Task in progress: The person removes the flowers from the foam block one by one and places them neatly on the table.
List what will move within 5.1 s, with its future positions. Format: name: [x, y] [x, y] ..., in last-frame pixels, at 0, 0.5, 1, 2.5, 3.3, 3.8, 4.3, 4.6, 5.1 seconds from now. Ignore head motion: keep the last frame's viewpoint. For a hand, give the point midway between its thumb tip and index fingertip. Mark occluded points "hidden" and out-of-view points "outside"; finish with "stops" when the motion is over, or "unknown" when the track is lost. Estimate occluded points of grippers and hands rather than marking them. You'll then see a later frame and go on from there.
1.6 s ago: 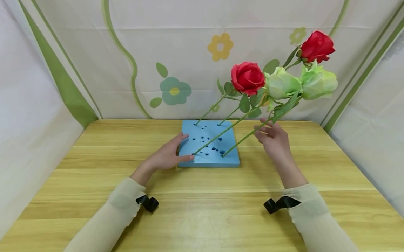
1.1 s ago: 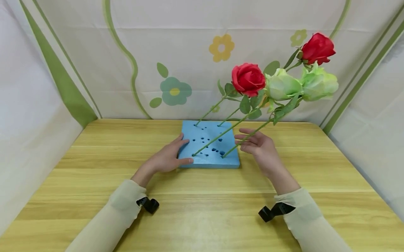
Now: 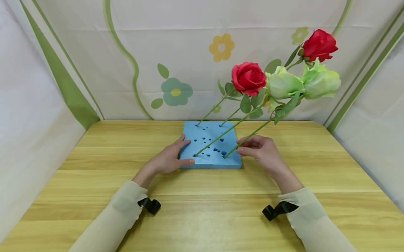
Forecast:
pale green rose with leafy stem: [283, 113] [284, 113] [282, 112] [284, 112] [292, 111] [297, 112] [297, 113] [297, 114] [296, 117]
right hand: [239, 146] [240, 144] [244, 142] [253, 135] [263, 127] [271, 123] [273, 122] [274, 122] [276, 123]

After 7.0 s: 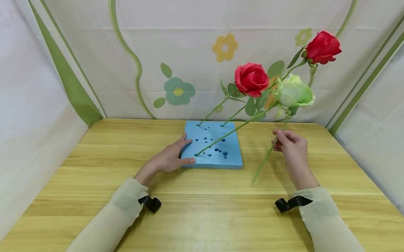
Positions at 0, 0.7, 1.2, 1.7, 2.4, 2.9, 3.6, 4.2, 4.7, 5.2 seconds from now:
pale green rose with leafy stem: [283, 127] [278, 135] [271, 143] [269, 146] [269, 147] [265, 132] stops
right hand: [276, 132] [275, 140] [269, 147] [269, 150] [269, 150] [270, 147] [271, 136] [254, 131] [238, 135] [231, 135]

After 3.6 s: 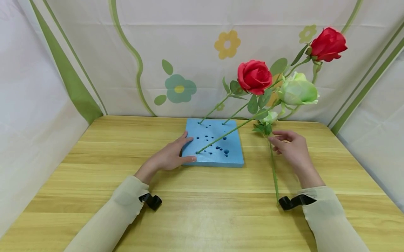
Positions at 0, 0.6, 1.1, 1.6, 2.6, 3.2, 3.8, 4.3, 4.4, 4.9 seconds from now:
pale green rose with long stem: [256, 116] [256, 116] [256, 116] [256, 116] [258, 122] [261, 126] stops
right hand: [273, 134] [256, 130] [240, 133] [233, 133] [237, 130] [239, 132] [240, 132] stops

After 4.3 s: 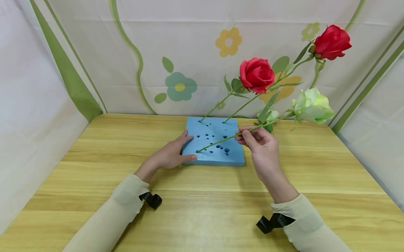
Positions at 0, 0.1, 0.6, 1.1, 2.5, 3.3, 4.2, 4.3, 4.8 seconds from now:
pale green rose with long stem: [263, 124] [263, 124] [264, 124] [282, 119] [284, 121] [282, 124] [281, 139] [281, 139] [288, 143]
right hand: [242, 131] [242, 131] [244, 131] [262, 122] [272, 122] [276, 123] [278, 130] [280, 131] [287, 138]

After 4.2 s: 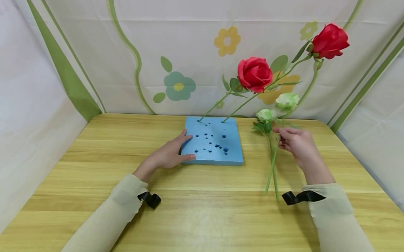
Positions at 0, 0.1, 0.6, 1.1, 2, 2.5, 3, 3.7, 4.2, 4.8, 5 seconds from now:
pale green rose with long stem: [280, 138] [280, 139] [287, 142] [285, 147] [284, 149] [286, 144] stops
right hand: [277, 129] [278, 131] [286, 138] [286, 142] [284, 145] [287, 139] [280, 131] [268, 118] [256, 107] [247, 101] [247, 100]

